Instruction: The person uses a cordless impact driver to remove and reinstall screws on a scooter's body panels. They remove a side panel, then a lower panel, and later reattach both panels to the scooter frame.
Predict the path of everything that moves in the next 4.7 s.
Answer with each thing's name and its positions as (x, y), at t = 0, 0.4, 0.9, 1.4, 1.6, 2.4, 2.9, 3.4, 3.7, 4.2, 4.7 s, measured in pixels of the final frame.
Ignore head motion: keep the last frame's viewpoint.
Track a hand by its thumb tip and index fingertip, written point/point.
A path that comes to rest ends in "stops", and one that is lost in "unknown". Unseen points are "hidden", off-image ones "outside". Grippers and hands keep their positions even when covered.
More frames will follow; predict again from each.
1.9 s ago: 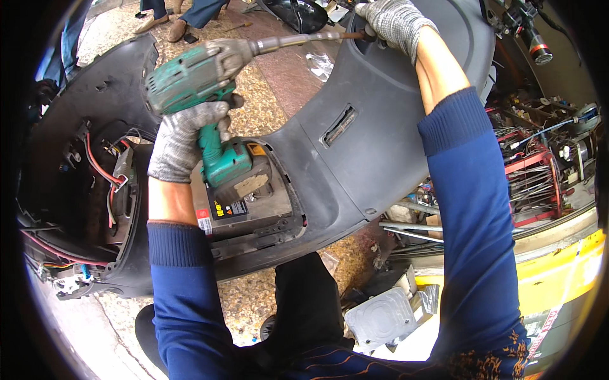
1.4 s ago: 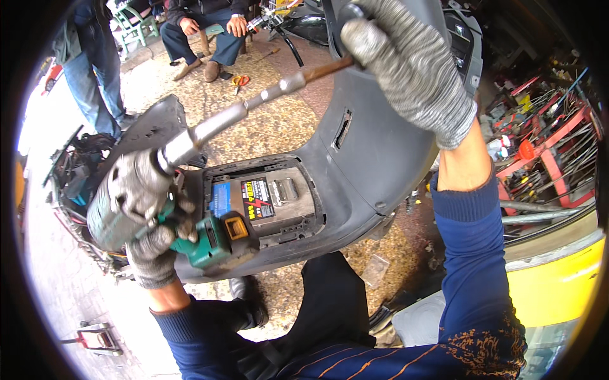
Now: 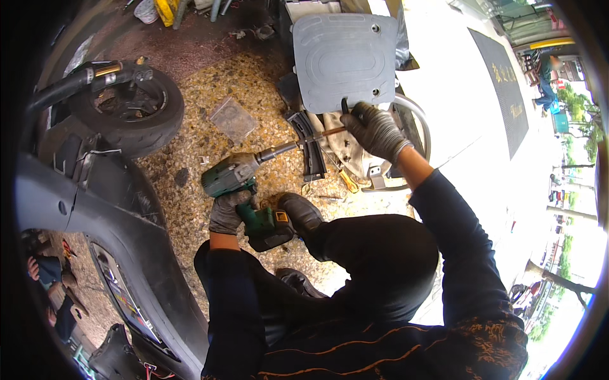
green impact wrench with long socket extension: (236, 180) (243, 156) (239, 142) stops
small black plastic hook: (345, 105) (338, 147) hidden hidden hidden hidden hidden hidden hidden hidden hidden
left hand: (245, 193)/(250, 179) (246, 162)/(241, 157) (317, 148)/(317, 136) (297, 151)/(291, 139) (261, 167)/(250, 158) (130, 232)/(104, 227) (116, 231)/(96, 227) (137, 236)/(94, 240) (139, 235)/(92, 246) (109, 255)/(95, 256) (150, 254)/(101, 269)
right hand: (340, 117)/(349, 117) (332, 150)/(337, 157) (348, 148)/(348, 152) (352, 141)/(352, 129) (351, 143)/(353, 131) (351, 242)/(352, 241) (337, 270)/(337, 271) (349, 211)/(349, 209) (324, 194)/(323, 191) (251, 97)/(253, 100) (260, 98)/(262, 100)

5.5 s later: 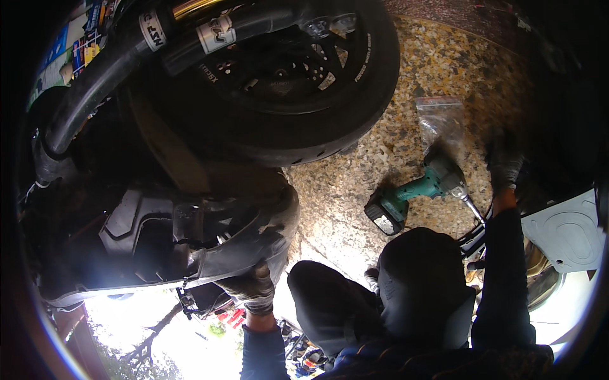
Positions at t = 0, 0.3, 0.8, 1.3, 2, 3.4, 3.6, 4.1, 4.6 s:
left hand: (264, 264)/(206, 259) (272, 262)/(212, 253) (276, 251)/(214, 246) (264, 255)/(219, 242) (268, 280)/(238, 278) (273, 281)/(275, 276) (266, 283)/(269, 280) (247, 301)/(242, 301) (252, 298)/(249, 296)
right hand: (495, 129)/(495, 128) (496, 125)/(497, 124) (494, 109)/(489, 116) (208, 258)/(174, 220) (65, 228)/(41, 201) (262, 256)/(238, 245) (262, 255)/(238, 244) (265, 261)/(242, 247) (266, 269)/(242, 257)

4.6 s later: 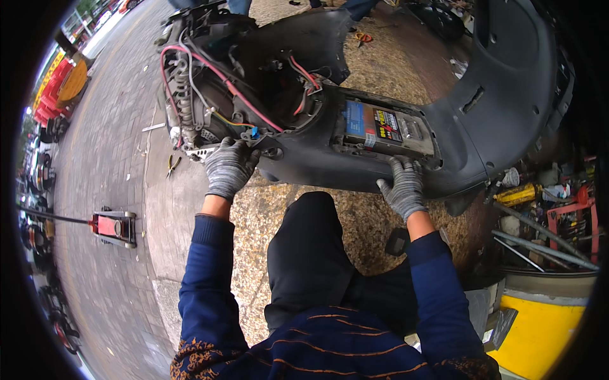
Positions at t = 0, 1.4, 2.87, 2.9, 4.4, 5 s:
left hand: (257, 153)/(247, 145) (284, 160)/(275, 147) (289, 156)/(274, 158) (290, 155)/(275, 158) (388, 167)/(381, 148) (383, 164)/(375, 149)
right hand: (381, 182)/(390, 158) (380, 179)/(389, 158) (368, 176)/(383, 152) (367, 176)/(381, 152) (477, 186)/(487, 174) (467, 186)/(486, 176)

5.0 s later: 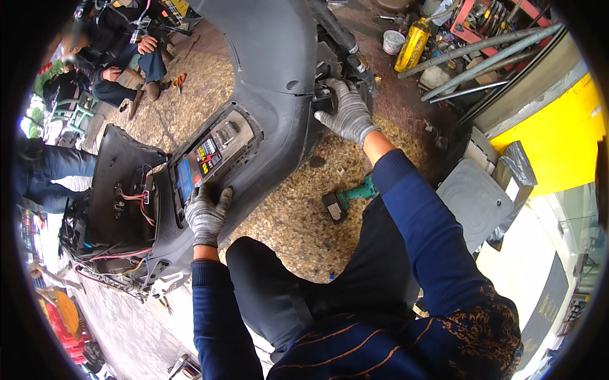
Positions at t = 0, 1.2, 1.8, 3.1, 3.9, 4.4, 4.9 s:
left hand: (227, 191)/(213, 186) (210, 187)/(204, 187) (208, 172)/(199, 169) (228, 198)/(210, 184) (211, 270)/(204, 273) (167, 226)/(169, 226) (240, 159)/(234, 181)
right hand: (318, 115)/(328, 85) (413, 203)/(417, 201) (345, 331)/(339, 338) (408, 299)/(410, 298) (473, 282)/(472, 286) unknown

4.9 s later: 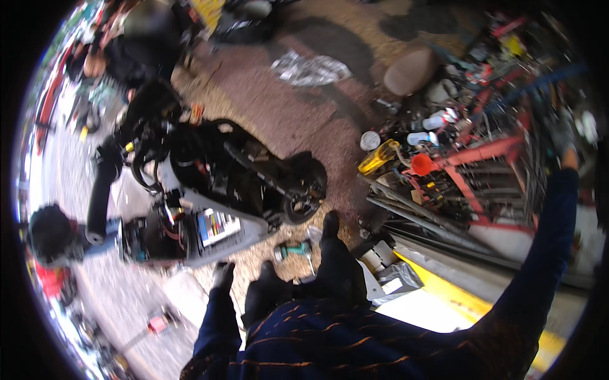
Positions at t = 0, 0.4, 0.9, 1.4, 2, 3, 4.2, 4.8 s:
dark green cordless drill with screwdriver bit: hidden hidden hidden (320, 270) (330, 242) (304, 224) stops
left hand: (233, 264)/(231, 266) (265, 257)/(261, 259) (268, 257)/(266, 252) (299, 283)/(295, 262) (314, 249)/(311, 236) (292, 233)/(286, 223) (270, 233)/(271, 232) (268, 231)/(270, 230)
right hand: (548, 117)/(555, 110) (547, 113)/(550, 103) (552, 152)/(554, 152) (327, 242)/(323, 244) (324, 253)/(324, 240) (301, 232)/(298, 227) (307, 230)/(302, 227) (307, 230)/(303, 226)

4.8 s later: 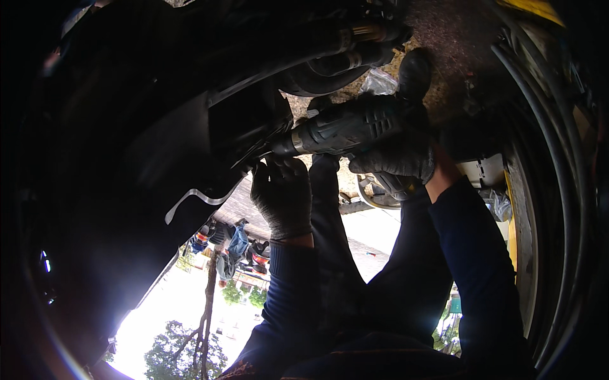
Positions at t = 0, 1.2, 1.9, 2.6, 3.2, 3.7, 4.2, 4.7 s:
dark green cordless drill with screwdriver bit: (350, 127) (369, 171) (382, 146) (386, 150) (391, 148) (394, 145) (388, 227) (343, 252)
left hand: (259, 164)/(264, 153) (254, 182)/(248, 169) (273, 173)/(247, 152) (261, 165)/(253, 157) (267, 171)/(256, 159) (316, 181)/(309, 166) (267, 196)/(273, 191) (252, 199)/(260, 193)
right hand: (352, 171)/(344, 140) (364, 205)/(353, 174) (378, 182)/(372, 158) (380, 185)/(377, 154) (385, 183)/(384, 149) (385, 182)/(390, 152) (359, 246)/(376, 219) (322, 263)/(335, 245)

